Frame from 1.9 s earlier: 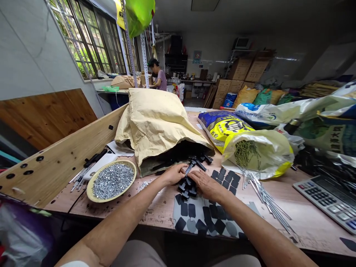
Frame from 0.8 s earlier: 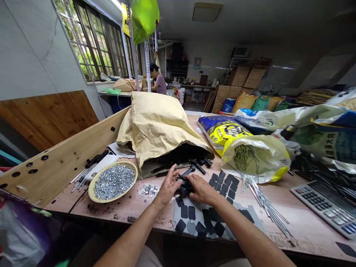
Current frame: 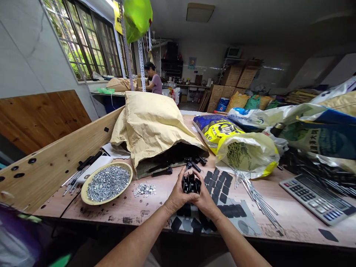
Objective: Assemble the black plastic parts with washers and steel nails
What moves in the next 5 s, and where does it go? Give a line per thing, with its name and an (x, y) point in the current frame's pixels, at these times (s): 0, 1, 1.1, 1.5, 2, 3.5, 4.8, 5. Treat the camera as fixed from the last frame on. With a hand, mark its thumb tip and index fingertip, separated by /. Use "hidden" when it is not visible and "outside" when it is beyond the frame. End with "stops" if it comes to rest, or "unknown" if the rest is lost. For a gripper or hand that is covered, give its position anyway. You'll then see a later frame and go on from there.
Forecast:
bunch of black plastic parts: (191, 184) (186, 192) (186, 192) (186, 196) (192, 201) (197, 203) (193, 192) (194, 192)
steel nail: hidden hidden hidden hidden (246, 187) (214, 177) (205, 185) (206, 185)
left hand: (200, 198)/(187, 167) (198, 203)/(194, 194) (199, 203)/(194, 196) (197, 207)/(192, 196) (200, 213)/(195, 197) (202, 215)/(199, 202) (205, 207)/(200, 190) (205, 208)/(199, 192)
right hand: (187, 197)/(193, 173) (213, 190)/(214, 178) (228, 179)/(229, 176) (237, 181)/(241, 180) (244, 195)/(245, 194) (214, 180)/(212, 178) (209, 190)/(210, 172) (211, 191)/(215, 173)

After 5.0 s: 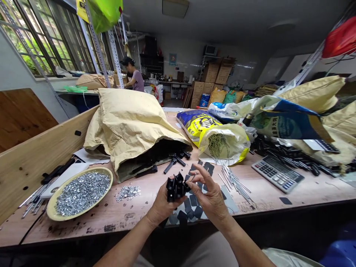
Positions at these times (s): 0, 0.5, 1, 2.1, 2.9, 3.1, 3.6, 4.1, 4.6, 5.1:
bunch of black plastic parts: (176, 187) (167, 190) (168, 179) (168, 179) (169, 176) (152, 172) (160, 174) (172, 178) (148, 167) (154, 168)
steel nail: hidden hidden (227, 175) (216, 167) hidden hidden hidden hidden hidden hidden
steel nail: hidden hidden hidden hidden hidden hidden (207, 165) (167, 166) hidden hidden
left hand: (187, 200)/(182, 186) (180, 195)/(172, 177) (182, 191)/(176, 181) (180, 187)/(175, 178) (181, 186)/(175, 177) (170, 181)/(166, 177) (169, 177)/(165, 173) (180, 187)/(178, 173) (161, 177)/(154, 172) (167, 177)/(162, 172)
right hand: (191, 183)/(193, 165) (206, 179)/(204, 169) (226, 181)/(226, 182) (214, 170)/(214, 166) (195, 175)/(193, 162) (220, 175)/(219, 173) (208, 167)/(208, 161) (175, 168)/(166, 157) (214, 173)/(212, 169) (228, 171)/(230, 174)

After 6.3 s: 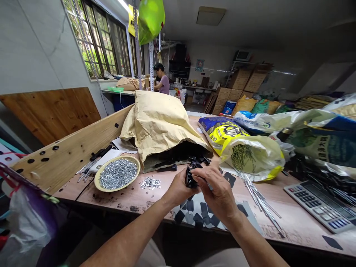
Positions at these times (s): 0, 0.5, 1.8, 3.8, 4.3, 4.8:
bunch of black plastic parts: (192, 174) (181, 160) (199, 172) (193, 176) stops
black plastic part with nail: hidden hidden hidden (213, 261) (213, 252) (208, 247)
left hand: (201, 189)/(199, 174) (190, 165)/(186, 161) (198, 181)/(201, 170) (215, 262)/(229, 257) (159, 199)/(165, 197) (150, 192)/(152, 192)
right hand: (198, 179)/(189, 173) (220, 186)/(213, 178) (226, 196)/(218, 193) (204, 230)/(202, 230) (210, 211)/(209, 215) (204, 211)/(204, 217)

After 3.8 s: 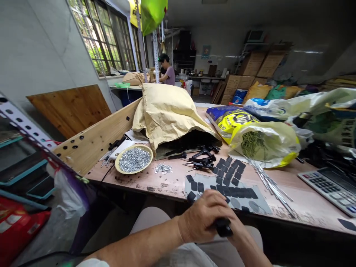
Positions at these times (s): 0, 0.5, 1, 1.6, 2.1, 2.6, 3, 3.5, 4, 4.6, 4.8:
black plastic part with nail: (222, 225) (222, 221) (217, 217) (204, 198) (205, 202) (204, 202) (205, 202) (202, 202) (203, 202) (260, 198) (227, 216)
small metal washer: hidden hidden hidden (183, 179) (189, 187) (191, 190) (192, 190) (191, 190) hidden hidden hidden
left hand: (224, 225)/(237, 221) (171, 180)/(176, 179) (162, 175)/(164, 175) (187, 181)/(185, 182) (192, 188)/(190, 186) (192, 190)/(191, 188) (194, 191)/(193, 188) (192, 190)/(193, 190) (195, 192)/(194, 184) (187, 183)/(186, 177) (182, 180)/(180, 175)
right hand: (214, 203)/(212, 205) (219, 189)/(218, 193) (214, 189)/(213, 195) (197, 193)/(193, 190) (199, 195)/(194, 193) (197, 197)/(193, 197) (197, 196)/(193, 197) (196, 195)/(194, 203) (198, 195)/(196, 203) (252, 194)/(249, 194) (218, 196)/(216, 198)

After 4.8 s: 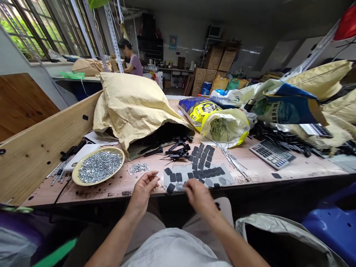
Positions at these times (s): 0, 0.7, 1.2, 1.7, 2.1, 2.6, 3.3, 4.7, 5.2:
black plastic part with nail: hidden hidden hidden (166, 150) (166, 182) (169, 186) (171, 188) hidden hidden
small metal washer: hidden hidden hidden (145, 173) (152, 173) (157, 177) (161, 179) hidden hidden
left hand: (160, 178)/(158, 173) (139, 176)/(143, 176) (144, 175)/(144, 177) (145, 173)/(144, 174) (151, 172)/(151, 174) (157, 178)/(156, 178) (163, 181)/(162, 177) (160, 178)/(160, 172) (138, 181)/(140, 178)
right hand: (195, 183)/(195, 186) (238, 222)/(236, 222) (183, 169)/(182, 170) (164, 151)/(164, 153) (162, 177)/(160, 179) (165, 183)/(166, 186) (166, 184)/(167, 194) (210, 179)/(207, 182) (185, 195)/(186, 198)

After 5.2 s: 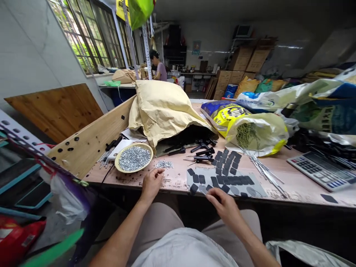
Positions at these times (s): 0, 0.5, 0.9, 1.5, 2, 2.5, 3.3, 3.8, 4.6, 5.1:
black plastic part with nail: hidden hidden (193, 158) (189, 175) (193, 184) (196, 183) (259, 181) hidden hidden hidden
small metal washer: hidden hidden (173, 171) (178, 167) (186, 176) (190, 176) hidden hidden hidden hidden
left hand: (163, 174)/(165, 171) (168, 169)/(170, 171) (173, 170)/(171, 171) (178, 167)/(177, 168) (187, 172)/(184, 176) (192, 177)/(191, 175) (180, 170)/(176, 164) (161, 173)/(163, 171) (174, 166)/(175, 168) (174, 165)/(172, 167)

